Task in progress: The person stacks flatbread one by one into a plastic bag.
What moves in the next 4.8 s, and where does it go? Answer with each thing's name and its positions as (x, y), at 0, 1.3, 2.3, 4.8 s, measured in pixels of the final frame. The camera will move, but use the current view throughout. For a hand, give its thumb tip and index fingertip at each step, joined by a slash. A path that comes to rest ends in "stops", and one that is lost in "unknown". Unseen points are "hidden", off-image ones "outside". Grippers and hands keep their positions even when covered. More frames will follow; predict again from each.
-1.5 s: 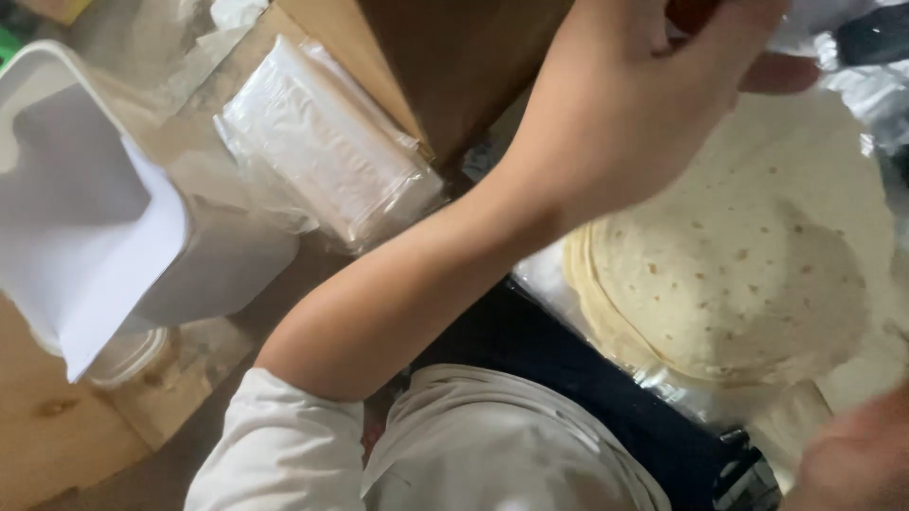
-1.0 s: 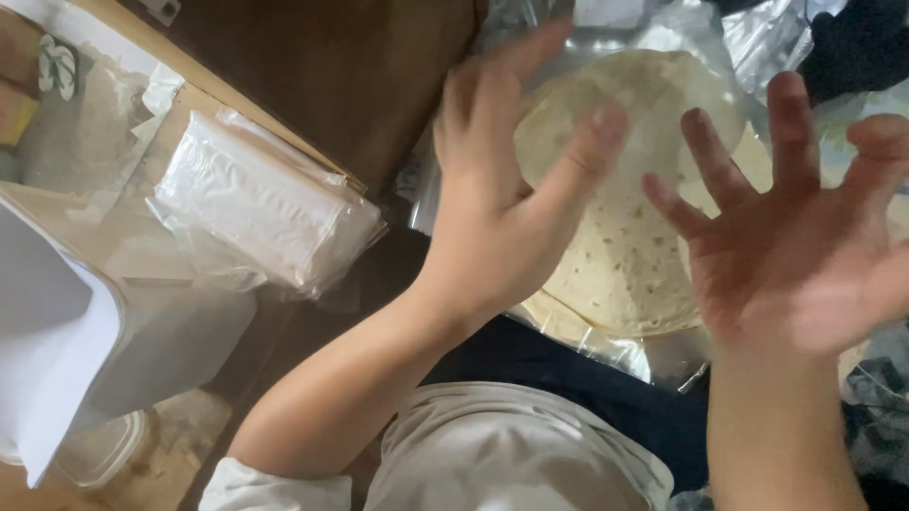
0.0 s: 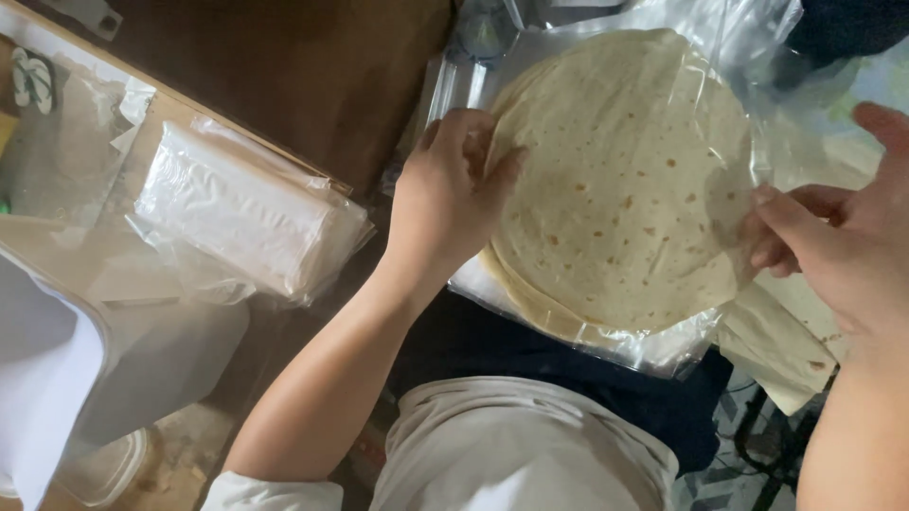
clear plastic sheet: (625, 192) (657, 200) stops
round flatbread with brown dots: hidden hidden (828, 157) outside
left hand: (508, 153)/(485, 121) (534, 151)/(510, 83) (671, 268)/(642, 157) outside

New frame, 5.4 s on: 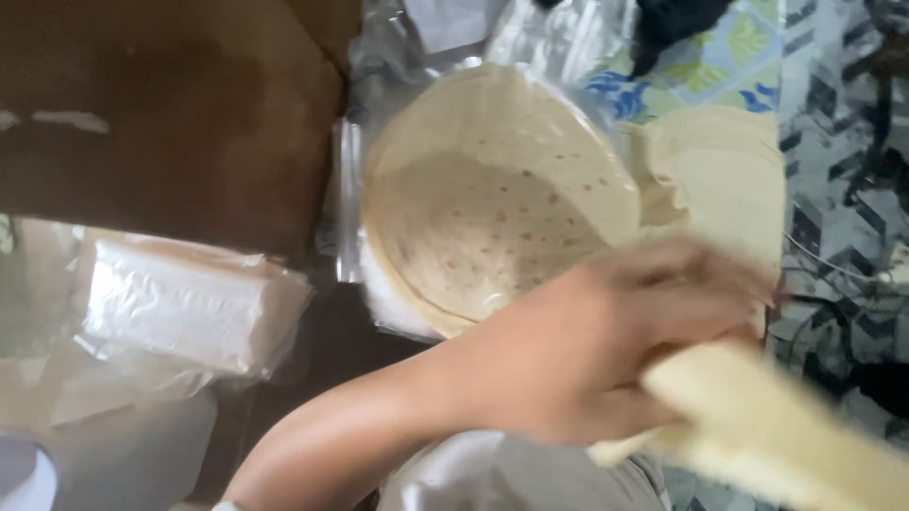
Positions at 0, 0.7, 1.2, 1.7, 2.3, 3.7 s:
round flatbread with brown dots: (774, 426) (458, 220) (464, 196) stops
clear plastic sheet: hidden hidden (356, 182) (299, 195) (542, 211) (482, 211)
left hand: (692, 409)/(720, 341) (364, 326)/(391, 304) (363, 227)/(363, 225) (250, 151)/(253, 149) (605, 442)/(617, 425) (266, 178)/(226, 168)

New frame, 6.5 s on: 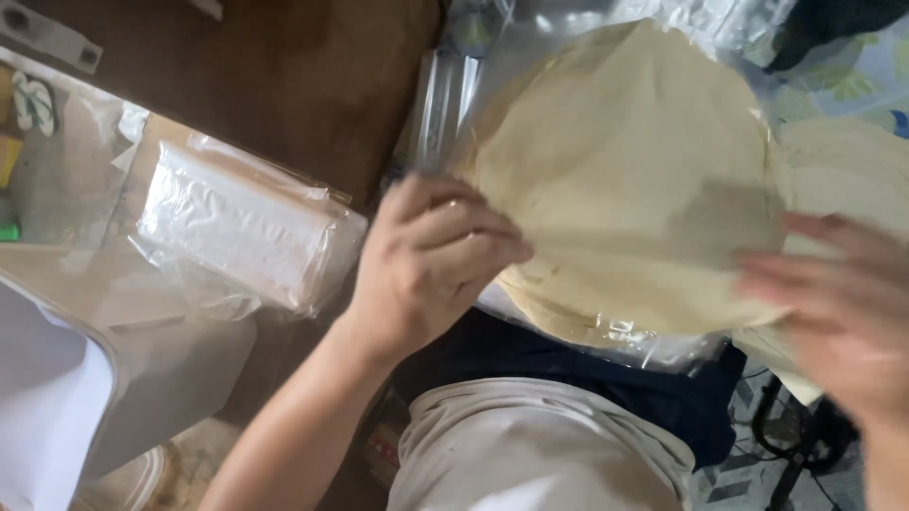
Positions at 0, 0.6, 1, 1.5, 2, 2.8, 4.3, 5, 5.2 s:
plain pale round flatbread: (632, 185) (594, 180) stops
clear plastic sheet: hidden (424, 133) (561, 91) (646, 188) (673, 180) (644, 184) (630, 213) (621, 208) (606, 203)
left hand: (517, 249)/(519, 241) (371, 160)/(365, 167) (596, 197)/(551, 194) (640, 118)/(632, 156) (556, 113)/(546, 89) (489, 139)/(498, 114) (528, 162)/(563, 123) (556, 137)/(552, 102) (556, 102)/(533, 95)
right hand: (751, 306)/(756, 278) (768, 297)/(775, 273) (543, 258)/(640, 160) (571, 232)/(611, 143) outside/(883, 130) (826, 244)/(853, 201) (706, 122)/(680, 91) (615, 132)/(624, 72) (589, 186)/(641, 105)

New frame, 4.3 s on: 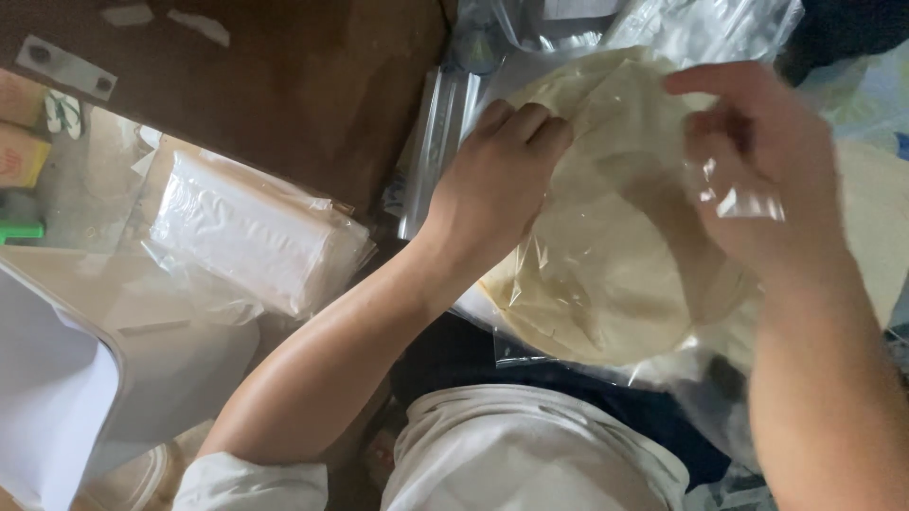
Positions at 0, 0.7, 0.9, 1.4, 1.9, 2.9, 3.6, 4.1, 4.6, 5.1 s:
clear plastic sheet: (632, 227) (625, 222) (610, 217) (650, 200) (713, 224) (603, 196) (596, 202) stops
creased flatbread with brown patch: (873, 227) (873, 227) (873, 227) (873, 227) (873, 227) (873, 227) (873, 227) (846, 226) outside outside
left hand: (532, 178)/(564, 140) (558, 153)/(553, 121) (558, 120)/(536, 113) (526, 73)/(496, 76) (724, 453)/(702, 297) (498, 144)/(453, 58) (631, 229)/(611, 135) (631, 245)/(606, 145) (601, 239)/(581, 153) outside
right hand: (706, 137)/(677, 107) (618, 147)/(626, 89) (593, 200)/(643, 121) (624, 197)/(683, 115) (665, 183)/(703, 123) (728, 184)/(798, 140) (630, 237)/(654, 165) (761, 262)/(770, 256) unknown

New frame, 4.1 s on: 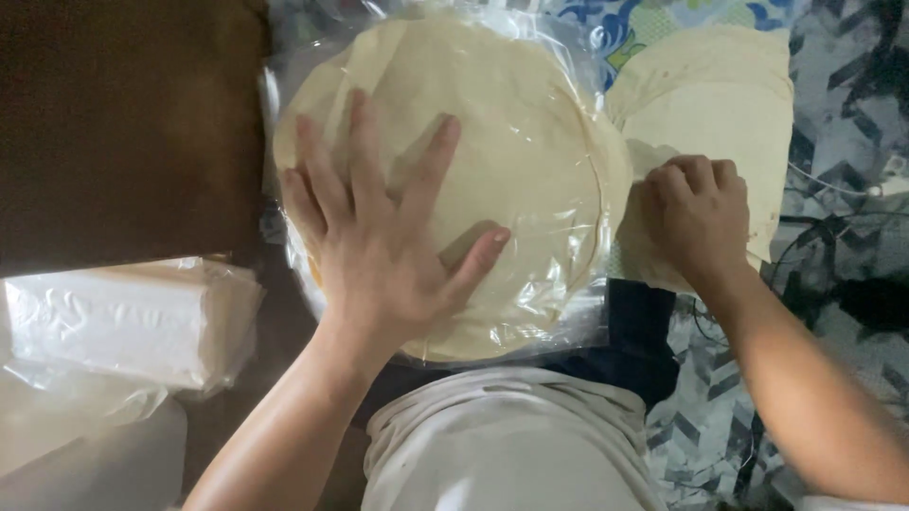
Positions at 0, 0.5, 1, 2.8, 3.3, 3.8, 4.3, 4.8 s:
creased flatbread with brown patch: (703, 149) (790, 199) outside outside outside (397, 111) (360, 137) (409, 128)
left hand: (499, 231)/(444, 129) (464, 235)/(418, 145) outside/(817, 248) (683, 178)/(636, 184) (436, 489)/(456, 451) (284, 227)/(273, 193) (260, 158)/(254, 125) (436, 103)/(385, 14)

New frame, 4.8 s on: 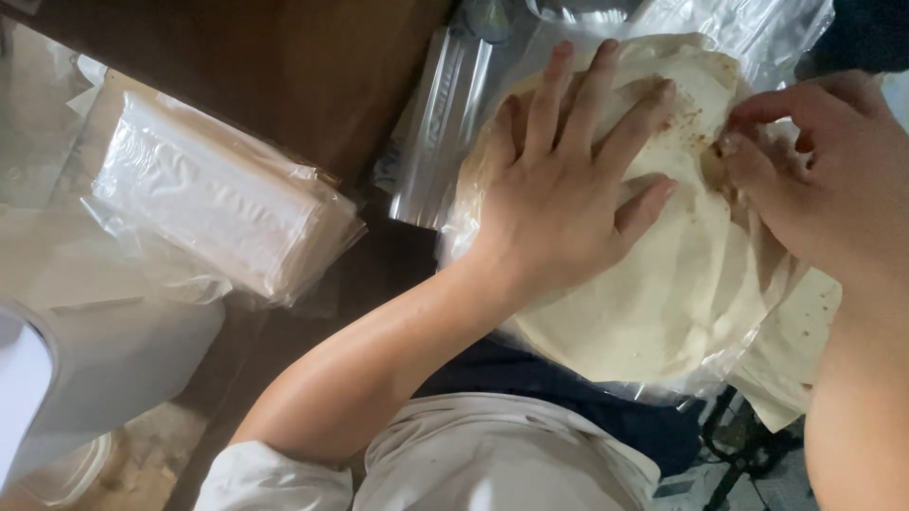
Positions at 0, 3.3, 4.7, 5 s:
creased flatbread with brown patch: (646, 213) (711, 226) stops
clear plastic sheet: hidden (794, 280) (902, 295) (875, 215)
left hand: (664, 190)/(664, 96) (764, 402)/(759, 369) (756, 216)/(700, 63) (759, 153)/(744, 47)
right hand: (736, 145)/(756, 118) outside/(772, 312) outside outside

